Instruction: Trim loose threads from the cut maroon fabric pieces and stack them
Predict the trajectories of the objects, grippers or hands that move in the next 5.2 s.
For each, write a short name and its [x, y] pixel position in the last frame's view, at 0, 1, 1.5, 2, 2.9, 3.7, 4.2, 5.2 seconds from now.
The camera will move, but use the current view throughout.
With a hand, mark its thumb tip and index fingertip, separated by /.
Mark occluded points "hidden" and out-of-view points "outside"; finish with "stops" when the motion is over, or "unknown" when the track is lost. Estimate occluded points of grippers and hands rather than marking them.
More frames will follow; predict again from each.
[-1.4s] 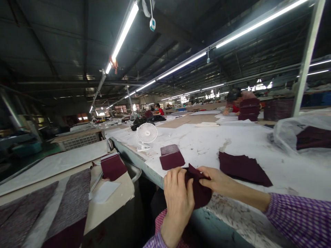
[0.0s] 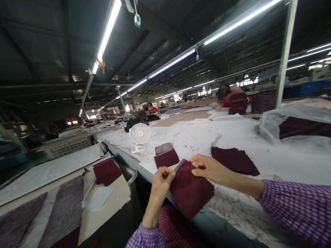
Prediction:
maroon fabric piece: [190, 189] [206, 191] [207, 192] [208, 193] [202, 193] [199, 193] [198, 194] [202, 195]
left hand: [175, 171]/[171, 174] [196, 173]/[200, 169] [196, 173]/[200, 170] [194, 171]/[201, 173] [187, 177]/[189, 181] [177, 179]/[178, 179] [173, 177]/[177, 181] [175, 168]/[175, 165]
right hand: [192, 171]/[190, 164] [205, 165]/[204, 169] [204, 167]/[204, 170] [206, 169]/[205, 172] [206, 172]/[194, 179] [199, 173]/[185, 179] [199, 173]/[181, 181] [202, 176]/[200, 175]

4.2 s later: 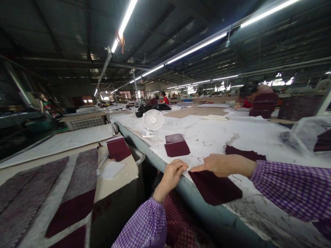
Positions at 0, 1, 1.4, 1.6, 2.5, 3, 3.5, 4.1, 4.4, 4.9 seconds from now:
maroon fabric piece: [215, 187] [220, 189] [254, 163] [254, 163] [242, 160] stops
maroon fabric piece: hidden hidden hidden [179, 144] [173, 143] [171, 153] [167, 160] [163, 160] [158, 159] [161, 163]
left hand: [186, 166]/[189, 171] [188, 158]/[187, 155] [180, 151]/[182, 153] [174, 148]/[177, 149] [170, 143]/[172, 147] [168, 153]/[165, 148] [159, 157]/[163, 153] [159, 160]/[161, 157] [156, 159]/[157, 156] [156, 159]/[158, 161]
right hand: [214, 167]/[193, 171] [215, 171]/[214, 170] [246, 150]/[242, 147] [232, 146]/[227, 143] [177, 142]/[176, 141] [165, 151]/[166, 152] [161, 152]/[163, 157] [164, 156]/[163, 160] [162, 158]/[160, 158] [163, 158]/[163, 162]

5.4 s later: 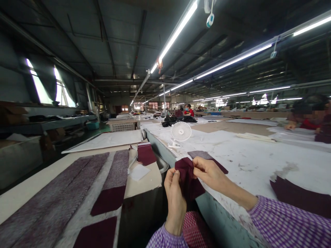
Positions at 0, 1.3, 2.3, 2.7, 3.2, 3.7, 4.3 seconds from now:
maroon fabric piece: [189, 178] [180, 171] [186, 166] [177, 170] [193, 182] [244, 200] [256, 213]
maroon fabric piece: hidden hidden hidden hidden [185, 184] [187, 184] [203, 186]
left hand: [180, 170]/[180, 173] [180, 180]/[182, 168] [180, 173]/[192, 172] [175, 168]/[175, 161] [180, 170]/[181, 168] [181, 170]/[181, 171] [192, 174]/[194, 172]
right hand: [193, 170]/[194, 172] [189, 169]/[185, 151] [194, 165]/[198, 164] [192, 170]/[190, 160] [197, 166]/[190, 164] [252, 211]/[241, 188] [207, 180]/[201, 170]

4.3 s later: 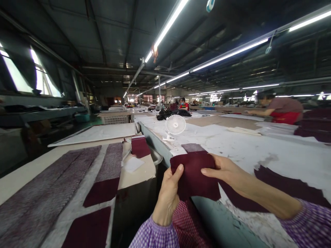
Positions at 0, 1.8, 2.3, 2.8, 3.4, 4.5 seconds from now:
maroon fabric piece: [242, 197] hidden hidden [242, 191] [241, 189] [264, 218]
maroon fabric piece: [195, 176] [70, 233] [76, 236] [117, 202] [117, 202] hidden
left hand: [186, 165]/[187, 163] [83, 213]/[78, 214] [81, 219]/[72, 213] [110, 205]/[114, 204] [216, 179]/[219, 176] [255, 186]/[250, 190]

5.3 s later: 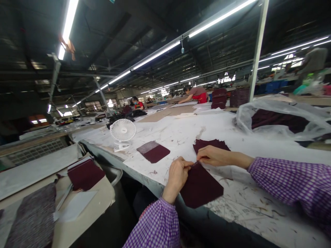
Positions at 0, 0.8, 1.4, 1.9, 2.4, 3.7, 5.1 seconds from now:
maroon fabric piece: [201, 185] [198, 183] [200, 183] [198, 184] [198, 185] [198, 185] [215, 152]
left hand: [189, 166]/[195, 163] [187, 166]/[193, 163] [186, 165]/[192, 165] [178, 170]/[183, 174] [175, 172]/[177, 174] [170, 175]/[170, 176] [155, 159]/[159, 158]
right hand: [202, 160]/[200, 164] [196, 160]/[198, 163] [200, 158]/[193, 161] unknown

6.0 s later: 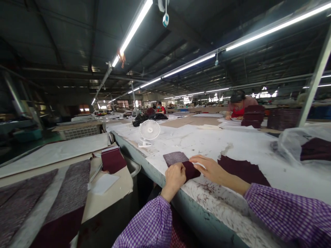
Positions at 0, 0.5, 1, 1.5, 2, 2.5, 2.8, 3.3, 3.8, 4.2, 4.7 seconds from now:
maroon fabric piece: hidden hidden hidden hidden hidden [183, 165] [185, 168] [183, 166] [176, 156] [169, 148] [222, 210]
left hand: [183, 168]/[184, 171] [193, 176]/[189, 176] [192, 176]/[192, 174] [188, 171]/[189, 172] [189, 171]/[190, 171] [187, 169]/[190, 170] [186, 167]/[188, 169] [186, 164]/[186, 165] unknown
right hand: [196, 164]/[190, 163] [199, 174]/[197, 177] [205, 166]/[202, 168] [202, 166]/[201, 168] [204, 164]/[202, 167] [204, 165]/[202, 167] [201, 166]/[198, 169] [193, 169]/[191, 170] [192, 175]/[187, 169] [197, 163]/[196, 183] [220, 195]/[207, 178]

